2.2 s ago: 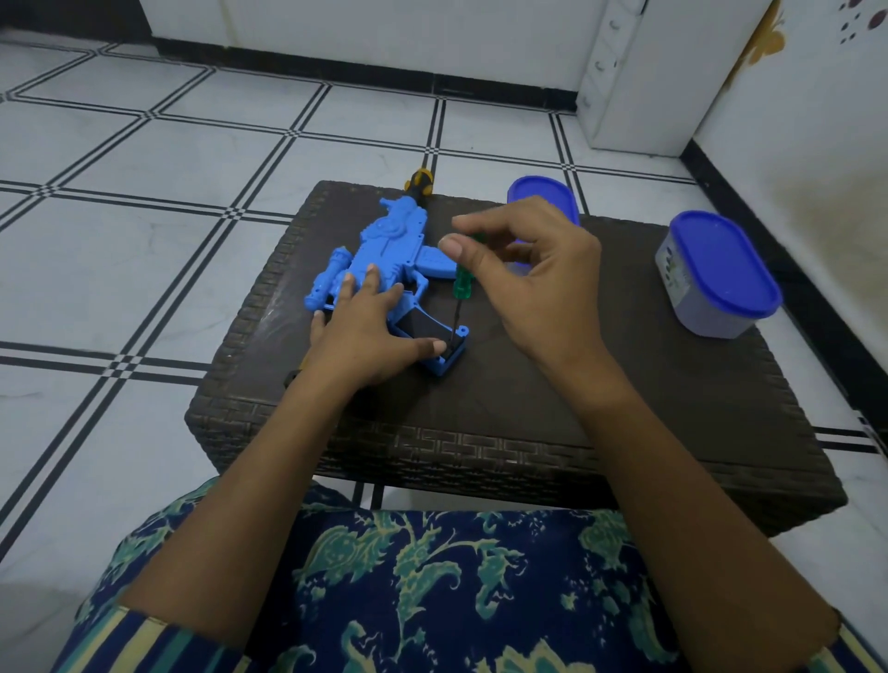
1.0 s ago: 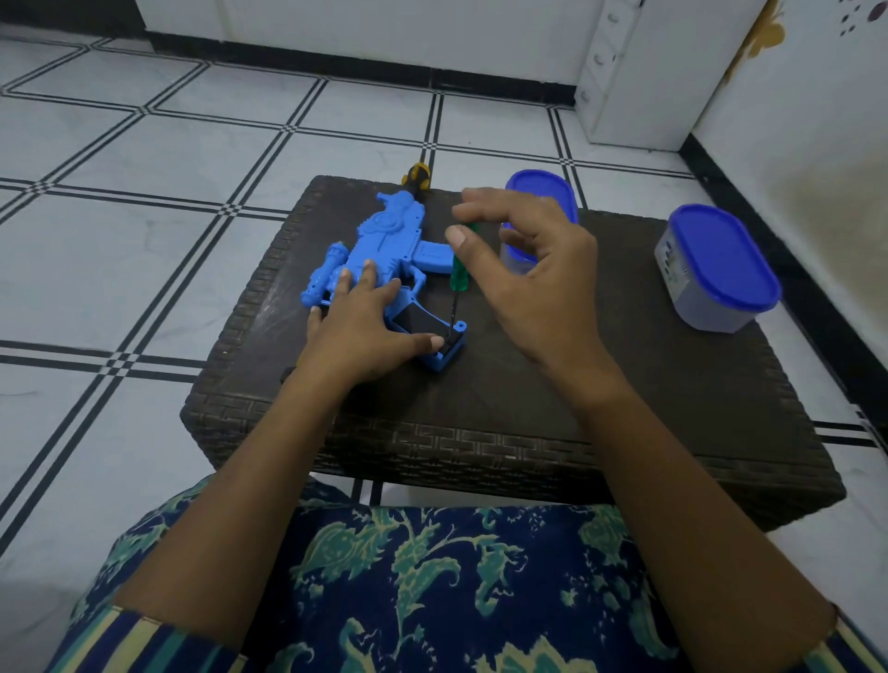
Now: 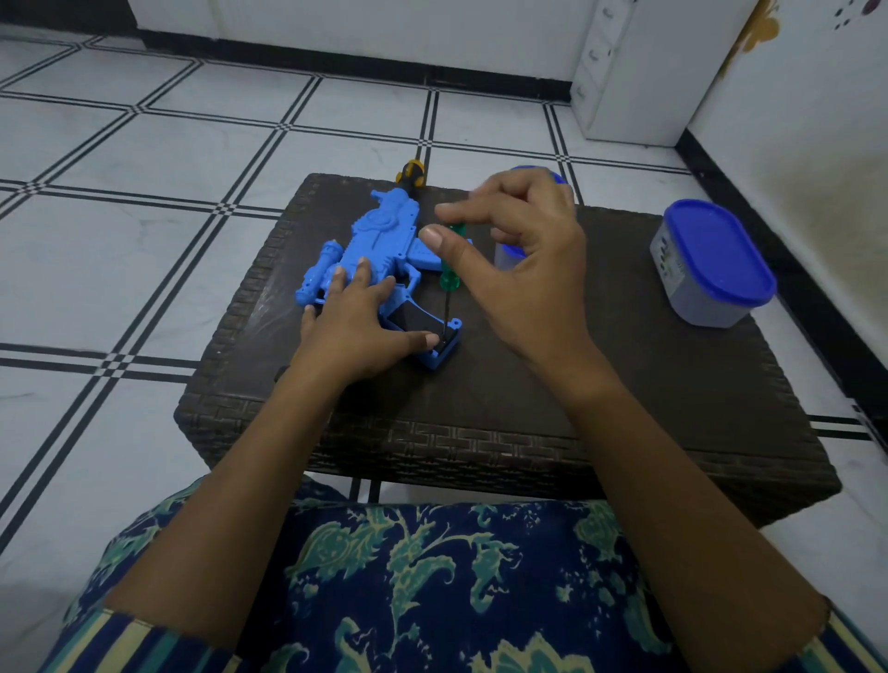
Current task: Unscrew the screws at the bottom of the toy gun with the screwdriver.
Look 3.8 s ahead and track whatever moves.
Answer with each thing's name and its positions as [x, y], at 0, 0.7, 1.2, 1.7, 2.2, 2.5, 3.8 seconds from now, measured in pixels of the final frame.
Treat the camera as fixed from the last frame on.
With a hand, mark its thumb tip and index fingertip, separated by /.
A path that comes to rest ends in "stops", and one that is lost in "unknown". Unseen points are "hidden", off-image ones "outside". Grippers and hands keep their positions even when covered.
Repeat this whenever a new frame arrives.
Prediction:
green-handled screwdriver: [450, 278] [451, 277] [450, 277] [452, 275] [457, 274] [456, 277] [467, 271]
right hand: [437, 228]/[444, 210] [459, 223]/[448, 204] [453, 223]/[451, 199] [458, 231]/[454, 200] [463, 227]/[462, 193] [449, 222]/[456, 213] [465, 224]/[474, 206]

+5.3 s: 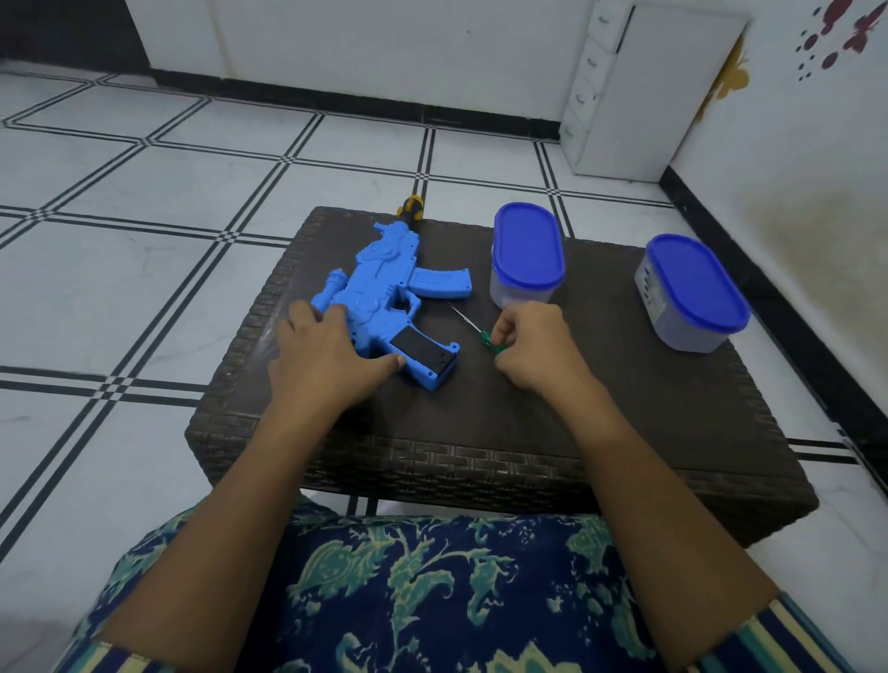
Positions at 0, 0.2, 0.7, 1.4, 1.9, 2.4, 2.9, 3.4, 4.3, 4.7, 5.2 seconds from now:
blue toy gun: [376, 287] [375, 287] [373, 266] [459, 258] [476, 249] [487, 248] [485, 237] [482, 239] [476, 245] [458, 240] [408, 241]
green-handled screwdriver: [486, 337] [485, 338] hidden hidden hidden [511, 353] [511, 353] [511, 353] [511, 353] [511, 353] hidden
left hand: [406, 352]/[347, 309] [408, 363]/[354, 311] [352, 321]/[325, 283] [411, 301]/[425, 303] [509, 390]/[500, 326] [392, 301]/[343, 225] [378, 302]/[363, 233] [402, 320]/[399, 260] [491, 397]/[440, 274] [452, 330]/[431, 256] [357, 289]/[358, 273]
right hand: [509, 358]/[493, 344] [506, 361]/[490, 344] [442, 308]/[457, 302] [526, 213]/[429, 248] [465, 294]/[459, 273] [486, 296]/[481, 269] [484, 288]/[484, 260] [482, 286]/[489, 260] [472, 280]/[478, 253] [459, 262]/[467, 257] [385, 343]/[419, 269]

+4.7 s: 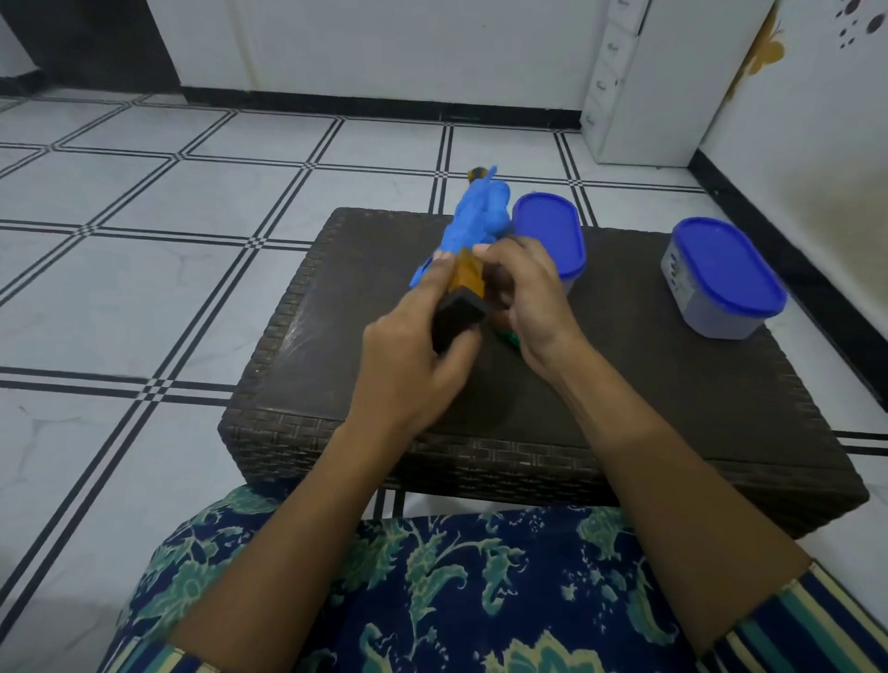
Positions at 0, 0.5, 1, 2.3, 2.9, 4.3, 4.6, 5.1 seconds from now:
blue toy gun: [473, 232] [424, 235] [394, 265] [389, 280] stops
green-handled screwdriver: [511, 339] hidden hidden [495, 312] [474, 279] [472, 260] stops
left hand: [468, 321]/[446, 249] [375, 284]/[375, 269] [372, 311]/[345, 329] [437, 375]/[435, 317] [454, 359]/[433, 310] [456, 358]/[446, 307] stops
right hand: [475, 254]/[483, 249] [404, 337]/[436, 263] [409, 357]/[432, 295] [503, 321]/[522, 330] [484, 254]/[494, 254] [471, 247]/[483, 224] [469, 250]/[474, 225] [461, 246]/[467, 229]

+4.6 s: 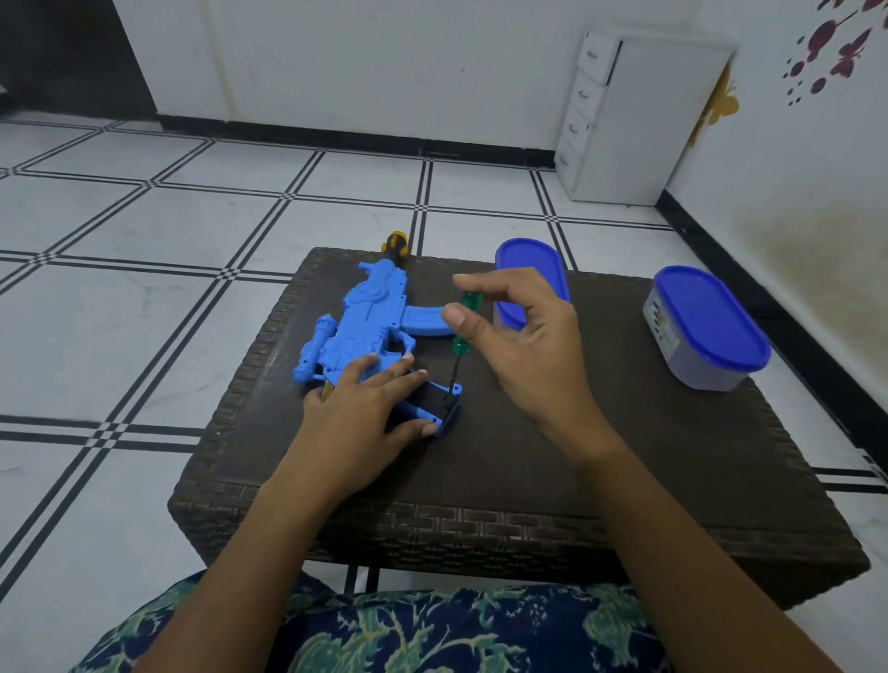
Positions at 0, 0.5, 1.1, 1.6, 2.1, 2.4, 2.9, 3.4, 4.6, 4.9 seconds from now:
right hand: [455, 309]/[461, 281] [447, 305]/[453, 287] [456, 301]/[454, 275] [456, 300]/[451, 278] [460, 299]/[456, 285] [439, 309]/[452, 292] [471, 288]/[475, 272] [459, 303]/[457, 288] [443, 308]/[444, 289] [447, 317]/[448, 300]

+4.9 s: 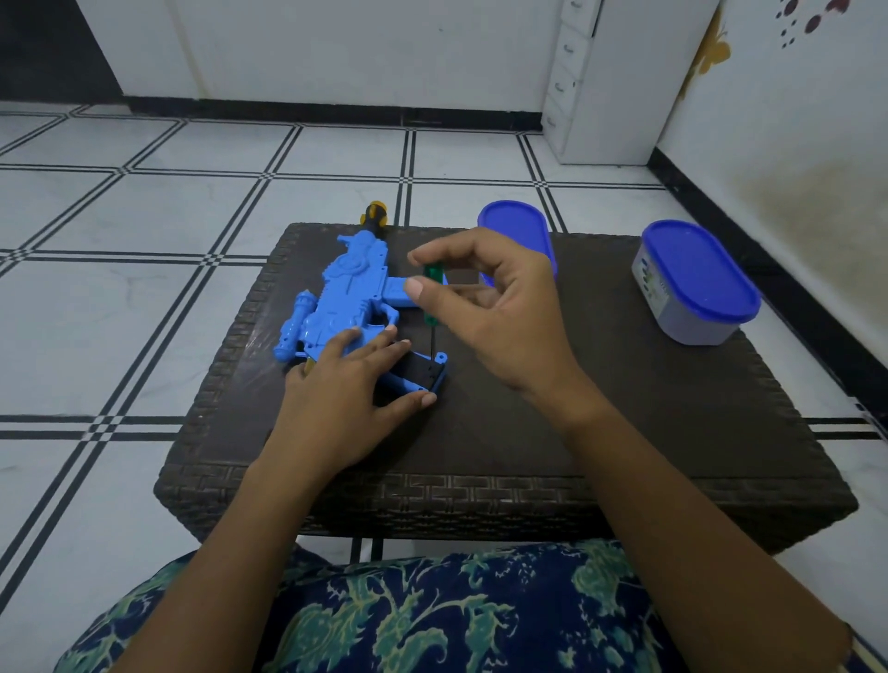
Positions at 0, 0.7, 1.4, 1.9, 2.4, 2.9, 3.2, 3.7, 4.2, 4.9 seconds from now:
blue toy gun: [346, 301] [346, 301] [346, 302] [348, 300] [347, 300] [348, 299] [348, 301] [349, 307] [340, 307] [444, 301]
green-handled screwdriver: [433, 314] [437, 318] [441, 312] [443, 312] [444, 311] [444, 310] [463, 309] [501, 325] [497, 344] [475, 326]
left hand: [440, 393]/[411, 335] [443, 391]/[410, 335] [442, 390]/[411, 336] [442, 391]/[409, 335] [441, 391]/[409, 335] [442, 391]/[409, 335] [439, 401]/[409, 334] [370, 379]/[335, 324] [338, 365]/[312, 371] [390, 390]/[410, 390]
right hand: [422, 282]/[422, 263] [415, 276]/[428, 249] [448, 260]/[438, 236] [448, 260]/[443, 232] [449, 268]/[440, 253] [460, 273]/[442, 248] [464, 261]/[473, 253] [512, 317]/[525, 308] [479, 355]/[500, 337] [483, 239]/[414, 289]

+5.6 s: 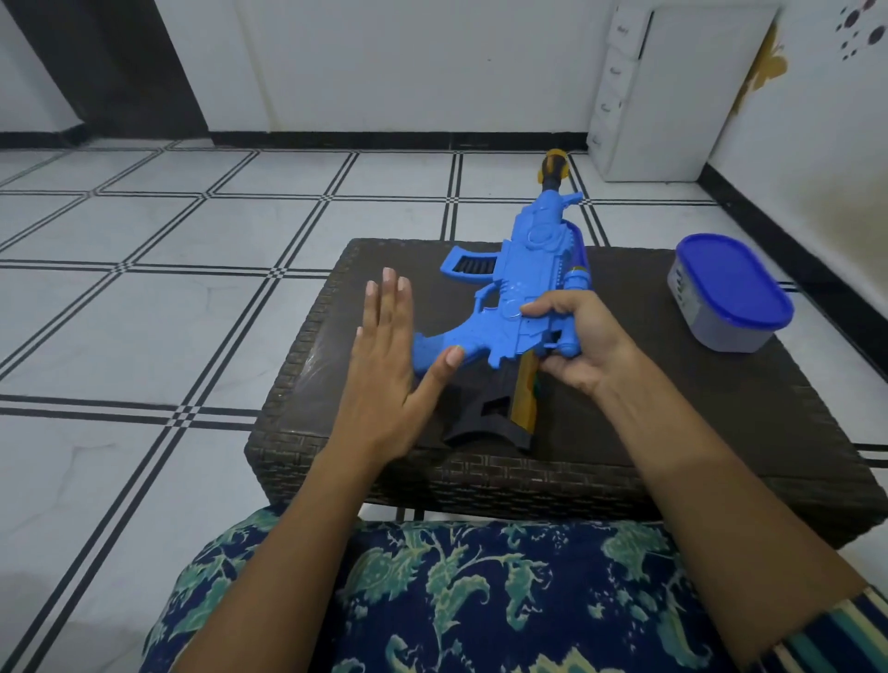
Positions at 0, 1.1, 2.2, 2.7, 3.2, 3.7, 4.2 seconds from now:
blue toy gun: [524, 291] [526, 278] [434, 252] [389, 264] [382, 273] [384, 299] [383, 306]
left hand: [453, 344]/[401, 274] [451, 355]/[436, 301] [417, 321]/[417, 313] [359, 315]/[352, 317] [357, 327]/[323, 313] [375, 357]/[343, 359] [368, 373]/[340, 389]
right hand: [521, 317]/[511, 300] [523, 308]/[514, 289] [447, 283]/[440, 278] [444, 383]/[453, 378] [468, 371]/[472, 375] [511, 360]/[518, 359] [464, 381]/[445, 349]

